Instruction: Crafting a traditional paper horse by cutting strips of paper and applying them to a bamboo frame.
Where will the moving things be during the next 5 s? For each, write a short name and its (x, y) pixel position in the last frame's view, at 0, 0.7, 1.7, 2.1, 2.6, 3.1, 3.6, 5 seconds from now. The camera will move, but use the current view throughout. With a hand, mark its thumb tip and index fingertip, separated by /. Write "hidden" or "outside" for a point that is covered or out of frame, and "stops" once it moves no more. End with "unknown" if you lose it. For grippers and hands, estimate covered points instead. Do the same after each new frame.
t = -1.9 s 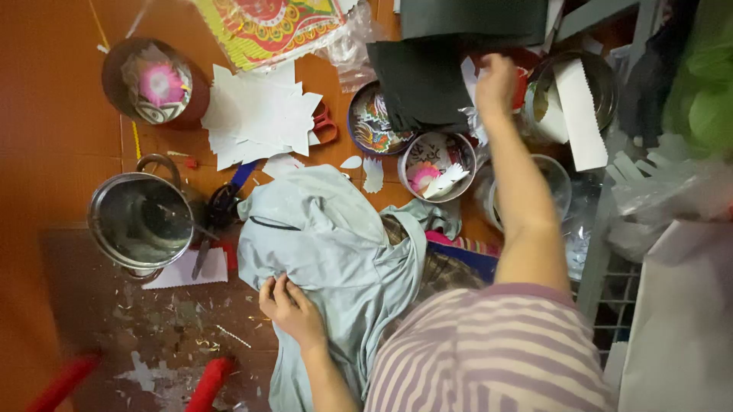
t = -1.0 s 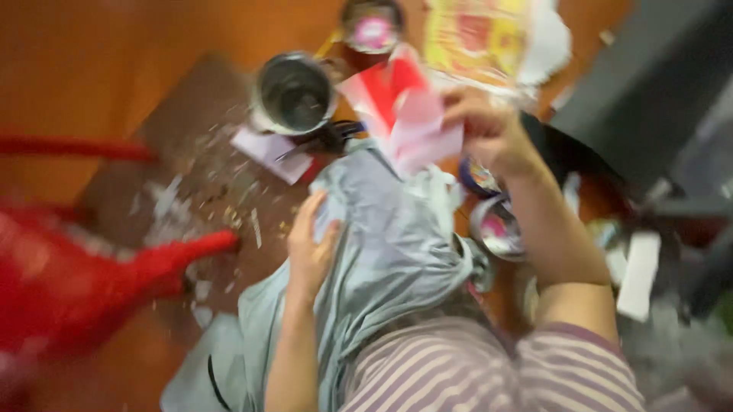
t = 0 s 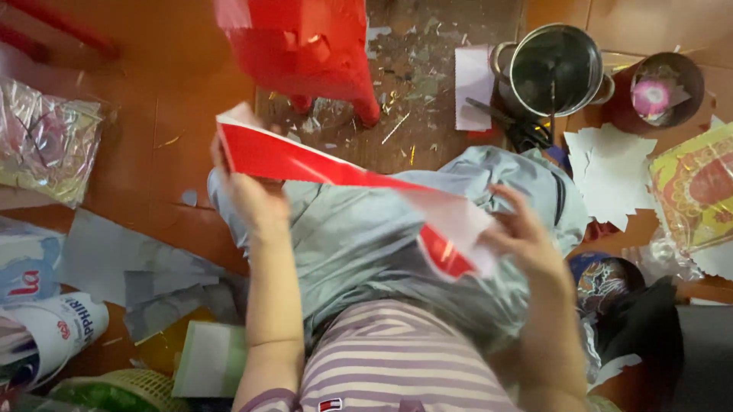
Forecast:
long red and white paper strip: (372, 180) (454, 223) (494, 208) (490, 210) (492, 219) (493, 226) (497, 221) (507, 236)
left hand: (230, 141)/(224, 124) (374, 236)/(369, 210) (363, 249)/(367, 238) (369, 230)/(375, 190) (390, 212)/(384, 216) (384, 203)/(381, 200) (380, 209)/(377, 169) (413, 213)/(409, 213)
right hand: (485, 236)/(490, 189) (477, 199)/(473, 196) (400, 236)/(395, 227) (402, 219)/(396, 211) (400, 210)/(399, 206) (410, 207)/(414, 214) (400, 205)/(401, 201) (420, 212)/(425, 208)

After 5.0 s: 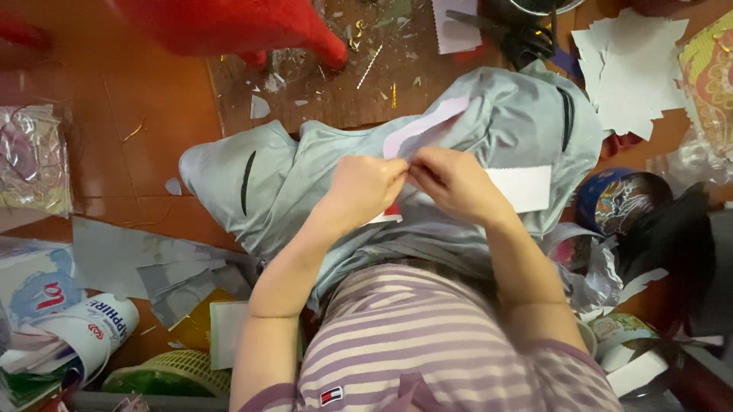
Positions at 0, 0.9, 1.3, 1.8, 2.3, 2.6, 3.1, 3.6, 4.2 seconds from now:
long red and white paper strip: (510, 189) (461, 182) (408, 177) (384, 159) (459, 98) (414, 136) (430, 48) (395, 33) (396, 51)
short red and white paper strip: hidden (381, 155) (407, 118) (378, 111) (358, 111) (401, 75) hidden hidden hidden
thin glue brush: hidden (567, 14) (567, 14) (567, 14) (567, 14) (567, 14) (583, 21) (598, 28) (497, 56)
left hand: (404, 176)/(400, 176) (371, 156)/(368, 151) (397, 150)/(399, 164) (375, 135)/(380, 119) (357, 127)/(339, 72) (399, 122)/(375, 42) (410, 109)/(401, 83) (379, 83)/(373, 79) (393, 89)/(391, 87)
right hand: (411, 175)/(416, 169) (440, 159)/(438, 143) (358, 259)/(360, 251) (390, 225)/(387, 218) (482, 100)/(481, 111) (439, 120)/(433, 105) outside (565, 48)/(568, 35) (492, 91)/(479, 84)

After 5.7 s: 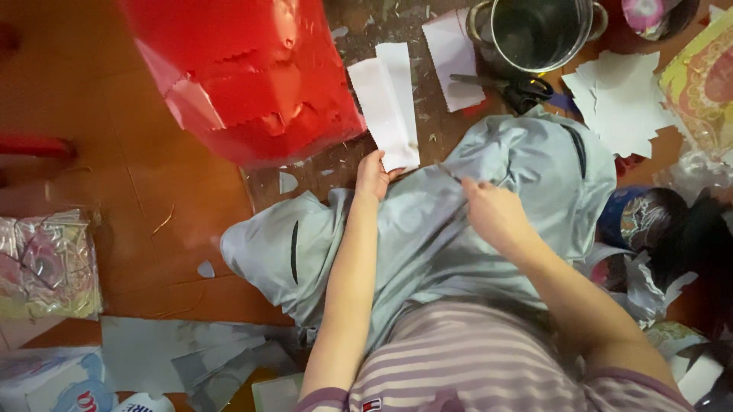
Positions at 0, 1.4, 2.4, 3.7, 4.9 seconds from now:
long red and white paper strip: (381, 112) (391, 188) (225, 49) (243, 20) (235, 17)
short red and white paper strip: (397, 74) (397, 174) stops
thin glue brush: (451, 174) (614, 228) stops
left hand: (382, 150)/(393, 145) (422, 188)/(403, 165) (96, 27)/(135, 31) (158, 0)/(187, 16) (158, 35)/outside
right hand: (473, 205)/(467, 188) (418, 156)/(409, 144) outside outside outside

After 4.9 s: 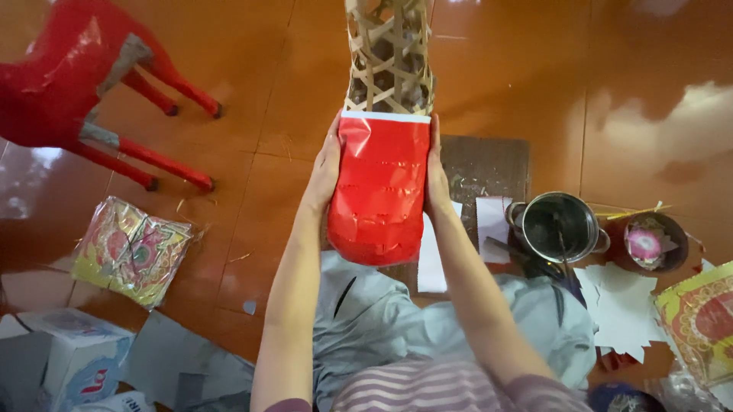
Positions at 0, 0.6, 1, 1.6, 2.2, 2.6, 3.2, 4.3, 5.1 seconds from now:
long red and white paper strip: (386, 135) (372, 157) stops
short red and white paper strip: (431, 261) (431, 261) (427, 251) (430, 253) (431, 261) (431, 264) (430, 262) (422, 260) (416, 280)
thin glue brush: (562, 252) (562, 252) (562, 252) (572, 242) (435, 258) (422, 266) (432, 313) (543, 227) (538, 238)
left hand: (332, 133)/(345, 112) (288, 147)/(306, 127) (379, 293)/(388, 296) (419, 281)/(425, 276) (419, 282)/(427, 279) (419, 284)/(428, 283) (417, 279)/(430, 279) (409, 273)/(423, 272) (404, 260)/(404, 254)
right hand: (435, 142)/(437, 116) (432, 172)/(434, 147) (426, 287)/(426, 283) (566, 260)/(569, 246) (478, 291)/(470, 271) (458, 303)/(452, 288) (469, 362)/(462, 345) (548, 260)/(550, 249) (430, 271)/(425, 256)

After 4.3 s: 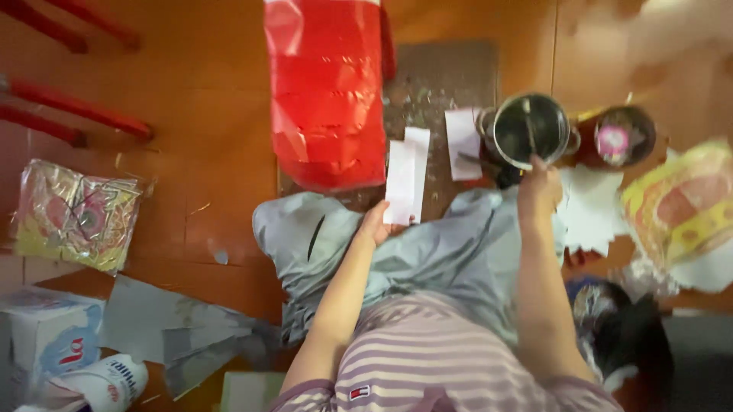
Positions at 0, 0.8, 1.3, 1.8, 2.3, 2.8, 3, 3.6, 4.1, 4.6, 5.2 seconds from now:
bamboo horse frame partly covered in red paper: (326, 74) (326, 74) (326, 74) (326, 74) (326, 74) (322, 73) (318, 91) (311, 104) (369, 38) outside (448, 29)
short red and white paper strip: (401, 183) (395, 201) (317, 72) outside outside (308, 36) (303, 59) (283, 83) (330, 16) hidden hidden
left hand: (388, 198)/(403, 196) (387, 177)/(387, 171) (235, 45)/(246, 46) outside outside (297, 10)/outside (289, 34)/(296, 15) (272, 31)/(297, 17) (282, 19)/(324, 24) (343, 91)/(351, 79) (365, 102)/(352, 80)
right hand: (530, 169)/(532, 157) (415, 188)/(408, 173) (427, 65)/(419, 26) outside outside (378, 10)/(350, 17) (375, 20)/(350, 15) (359, 85)/(336, 29) outside outside (417, 48)/(425, 31)

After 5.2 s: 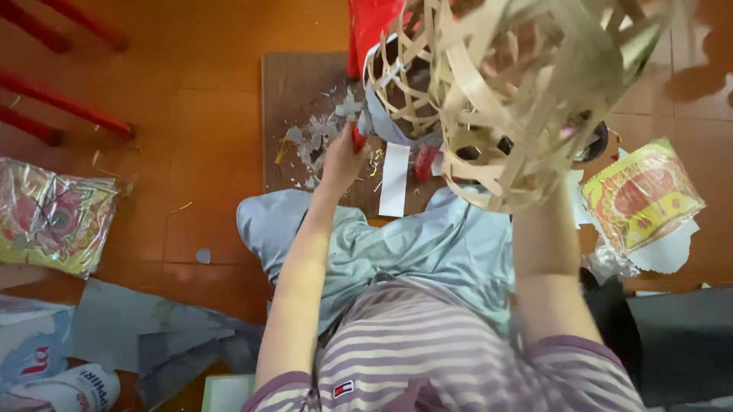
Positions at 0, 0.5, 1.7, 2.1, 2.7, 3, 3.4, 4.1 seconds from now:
bamboo horse frame partly covered in red paper: (441, 80) (411, 86) (403, 102) (409, 108) (445, 104) (444, 104) (421, 144) (421, 144)
short red and white paper strip: (394, 180) (394, 180) (394, 180) (394, 180) (394, 180) (394, 180) (394, 180) (410, 198)
thin glue brush: (540, 179) (540, 179) (540, 179) (540, 179) hidden hidden hidden (525, 172)
left hand: (368, 147)/(355, 127) (356, 134)/(347, 114) (371, 148)/(362, 95) (368, 140)/(313, 80) (425, 183)/(435, 155) (424, 182)/(433, 157) (390, 219)/(394, 204) (392, 232)/(379, 221)
right hand: (422, 103)/(429, 88) (421, 132)/(424, 131) (430, 48)/(441, 42) (507, 78)/(509, 69) (544, 83)/outside (527, 80)/outside (528, 145)/(528, 118) (522, 200)/(518, 189)

